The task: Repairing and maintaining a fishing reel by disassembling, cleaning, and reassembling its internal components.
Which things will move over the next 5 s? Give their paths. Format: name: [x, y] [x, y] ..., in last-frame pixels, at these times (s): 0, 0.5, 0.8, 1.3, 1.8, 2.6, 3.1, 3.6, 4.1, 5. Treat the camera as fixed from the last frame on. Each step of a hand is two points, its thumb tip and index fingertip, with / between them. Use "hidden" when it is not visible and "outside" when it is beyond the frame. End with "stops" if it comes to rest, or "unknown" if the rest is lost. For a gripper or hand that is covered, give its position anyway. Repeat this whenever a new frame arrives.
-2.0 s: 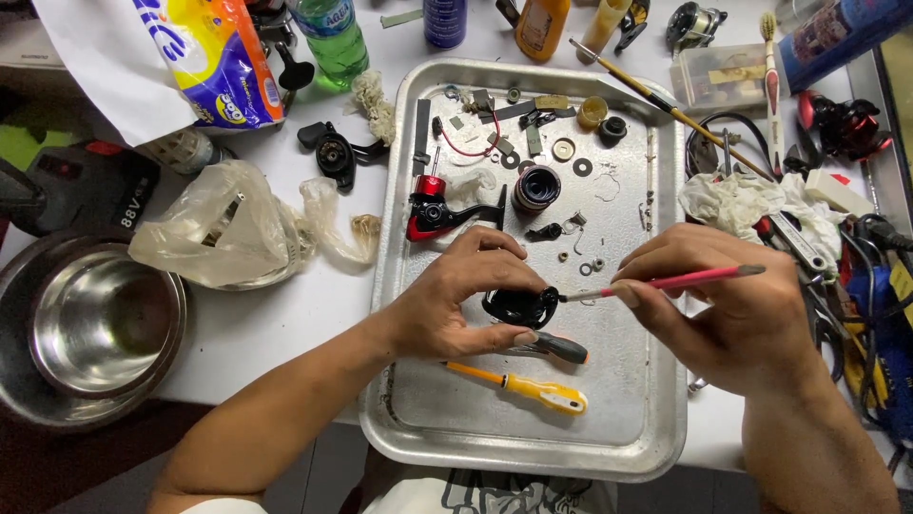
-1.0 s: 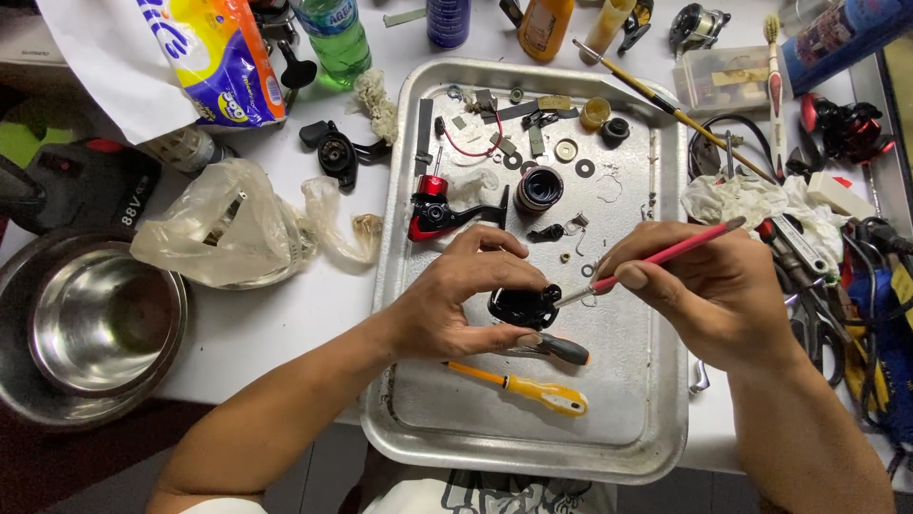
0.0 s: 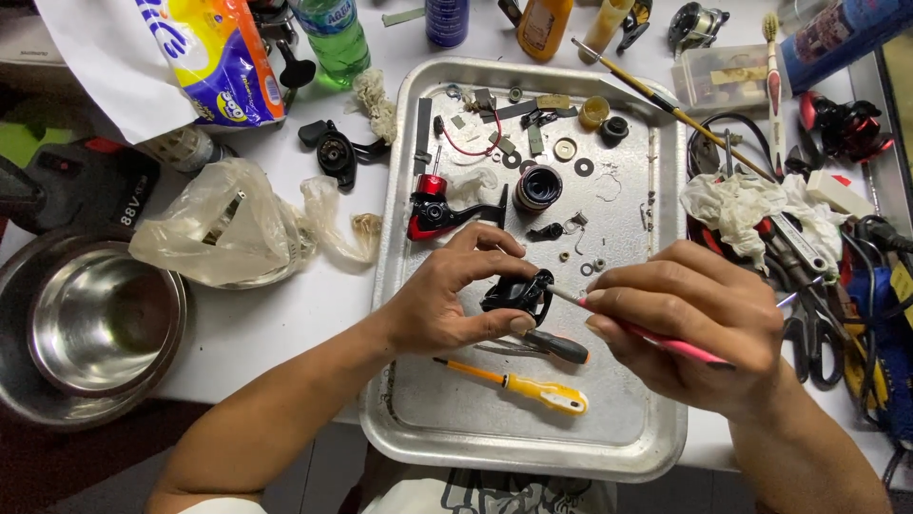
pink-handled paintbrush: [642, 328] [646, 313] [650, 313] [638, 318] [669, 257] [666, 278] [658, 279] [665, 271] [652, 281] [648, 290]
left hand: [524, 327]/[535, 274] [516, 316]/[530, 272] [517, 311]/[528, 271] [522, 322]/[531, 275] [531, 329]/[538, 283] [522, 326]/[533, 272] [530, 333]/[537, 279] [525, 332]/[536, 278] [529, 337]/[538, 288] [532, 341]/[544, 292]
right hand: [587, 317]/[593, 301] [598, 307]/[598, 288] [604, 299]/[605, 284] [593, 300]/[599, 289] [637, 257]/[630, 263] [628, 273]/[621, 277] [613, 279]/[620, 281] [622, 268]/[628, 272] [607, 282]/[607, 284] [601, 287]/[611, 292]

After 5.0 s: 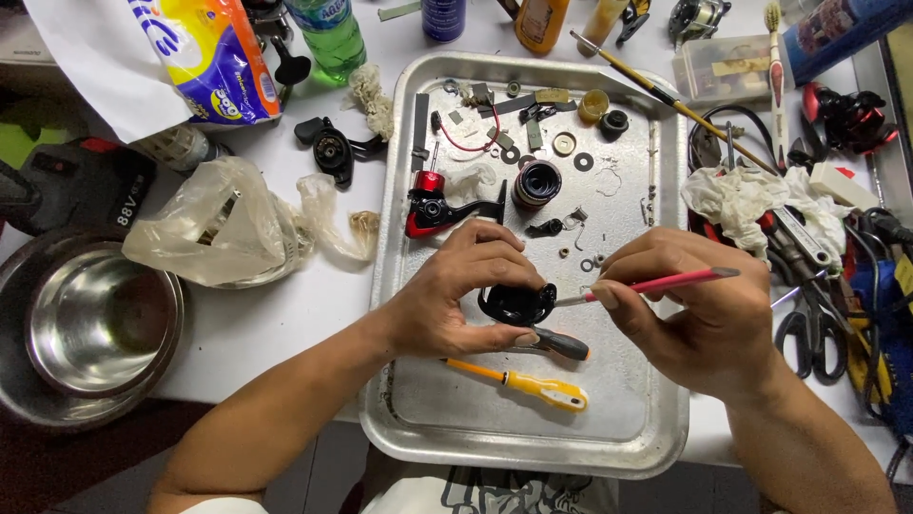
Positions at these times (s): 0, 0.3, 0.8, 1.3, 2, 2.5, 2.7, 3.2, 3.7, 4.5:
pink-handled paintbrush: [646, 287] [651, 294] [639, 316] [636, 313] [649, 303] [688, 281] [669, 284] [653, 271] [652, 268] [655, 275]
left hand: [531, 339]/[542, 289] [532, 342]/[541, 289] [532, 346]/[544, 291] [533, 341]/[541, 289] [523, 333]/[537, 287] [506, 321]/[531, 289] [505, 326]/[533, 296] stops
right hand: [598, 284]/[609, 289] [602, 285]/[616, 294] [587, 304]/[609, 305] [587, 300]/[613, 305] [602, 291]/[621, 292] [650, 277]/[641, 273] [623, 288]/[614, 279] [614, 267]/[608, 270] [615, 269]/[611, 272] [615, 277]/[611, 276]

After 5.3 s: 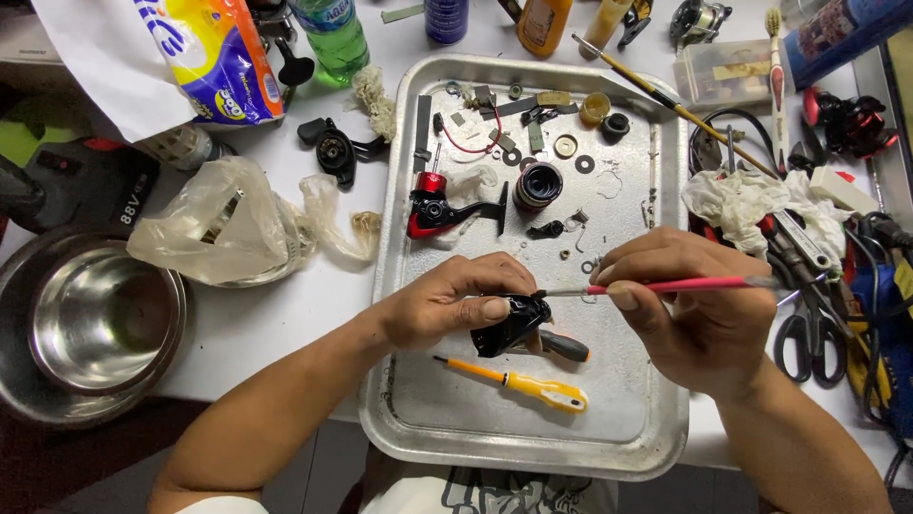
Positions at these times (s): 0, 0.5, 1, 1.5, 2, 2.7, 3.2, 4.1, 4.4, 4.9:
black fishing reel rotor: [512, 323] [513, 321] [514, 322] [517, 322] [526, 323] [525, 319] [524, 316] [524, 315] [525, 313] [527, 308]
pink-handled paintbrush: [656, 287] [642, 319] [640, 329] [647, 320] [744, 267] [651, 330] [637, 330] [638, 308] [640, 312] [752, 282]
left hand: [502, 309]/[541, 317] [505, 306]/[538, 314] [506, 309]/[537, 314] [506, 316]/[540, 305] [524, 362]/[548, 309] [529, 363]/[549, 308] [531, 361]/[551, 307] [534, 357]/[552, 305] [532, 356]/[551, 303] [530, 345]/[547, 292]
right hand: [613, 287]/[608, 282] [594, 314]/[593, 295] [587, 320]/[592, 300] [600, 304]/[607, 293] [705, 253]/[694, 262] [598, 326]/[606, 322] [587, 330]/[597, 322] [592, 308]/[599, 305] [592, 310]/[608, 307] [703, 267]/[695, 264]

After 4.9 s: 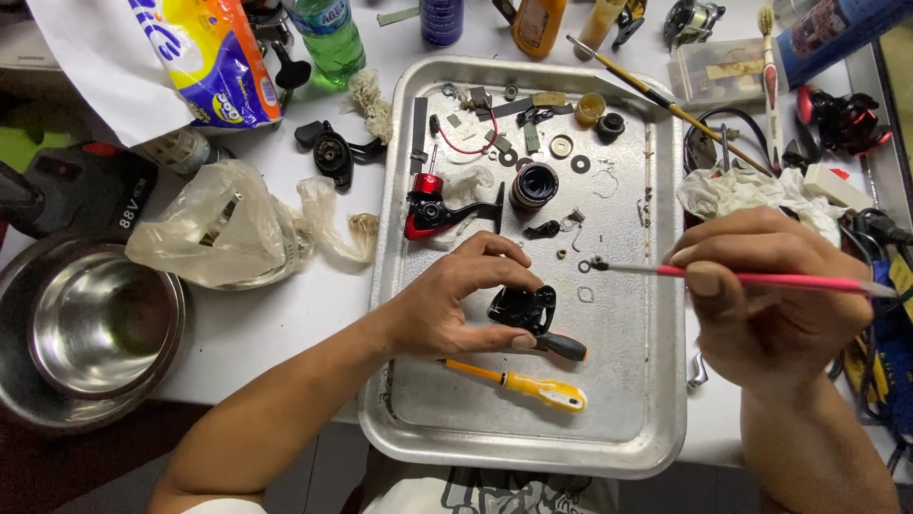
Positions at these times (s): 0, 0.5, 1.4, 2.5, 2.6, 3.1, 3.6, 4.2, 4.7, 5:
pink-handled paintbrush: [742, 278] [644, 295] [641, 308] [681, 283] [655, 290] [619, 309] [633, 304] [652, 308] [611, 310] [604, 317]
right hand: [694, 264]/[687, 262] [601, 287]/[610, 292] [593, 300]/[606, 294] [635, 272]/[643, 287] [612, 283]/[620, 289] [573, 302]/[594, 299] [587, 293]/[608, 298] [606, 296]/[624, 294] [566, 300]/[596, 305] [561, 304]/[591, 305]

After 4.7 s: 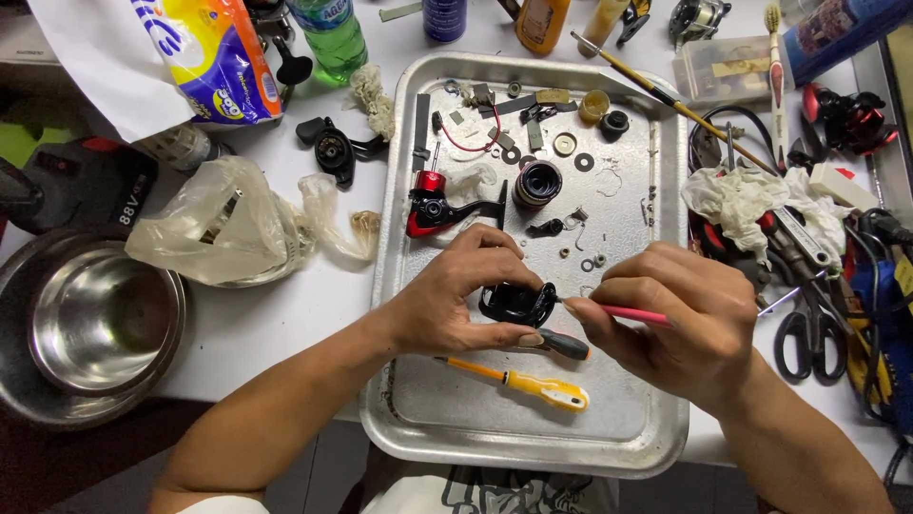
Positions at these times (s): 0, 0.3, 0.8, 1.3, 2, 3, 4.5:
pink-handled paintbrush: [616, 310] [609, 317] [639, 317] [629, 310] [617, 357] [669, 301] [644, 304]
left hand: [530, 341]/[540, 291] [531, 337]/[539, 290] [521, 321]/[531, 286] [519, 320]/[532, 290] [516, 314]/[531, 292] [521, 328]/[534, 288] [530, 313]/[545, 280]
right hand: [571, 300]/[601, 304] [566, 304]/[596, 304] [588, 300]/[616, 294] [580, 296]/[606, 290] [566, 342]/[586, 317] [619, 295]/[621, 285] [591, 292]/[605, 286]

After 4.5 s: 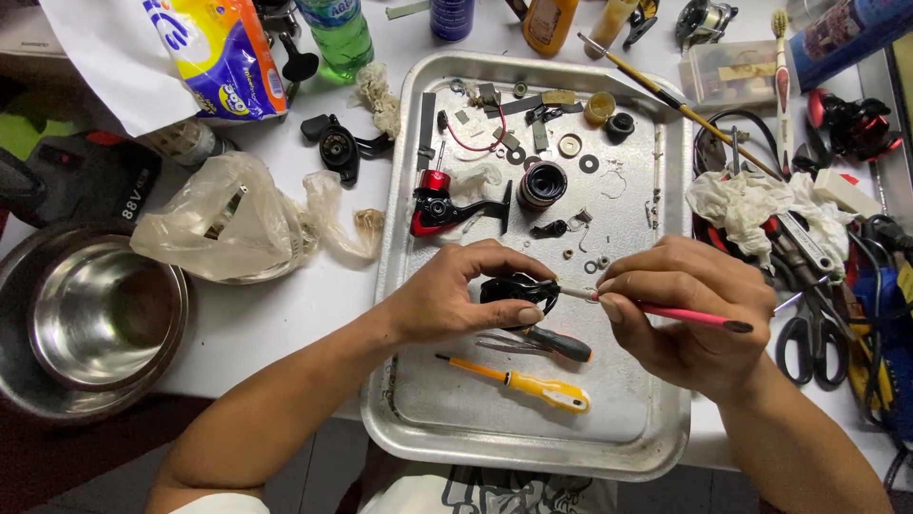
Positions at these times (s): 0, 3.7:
black fishing reel rotor: [519, 294] [508, 271]
left hand: [536, 315]/[551, 282] [529, 309]/[519, 250]
right hand: [600, 296]/[613, 289] [731, 453]/[854, 464]

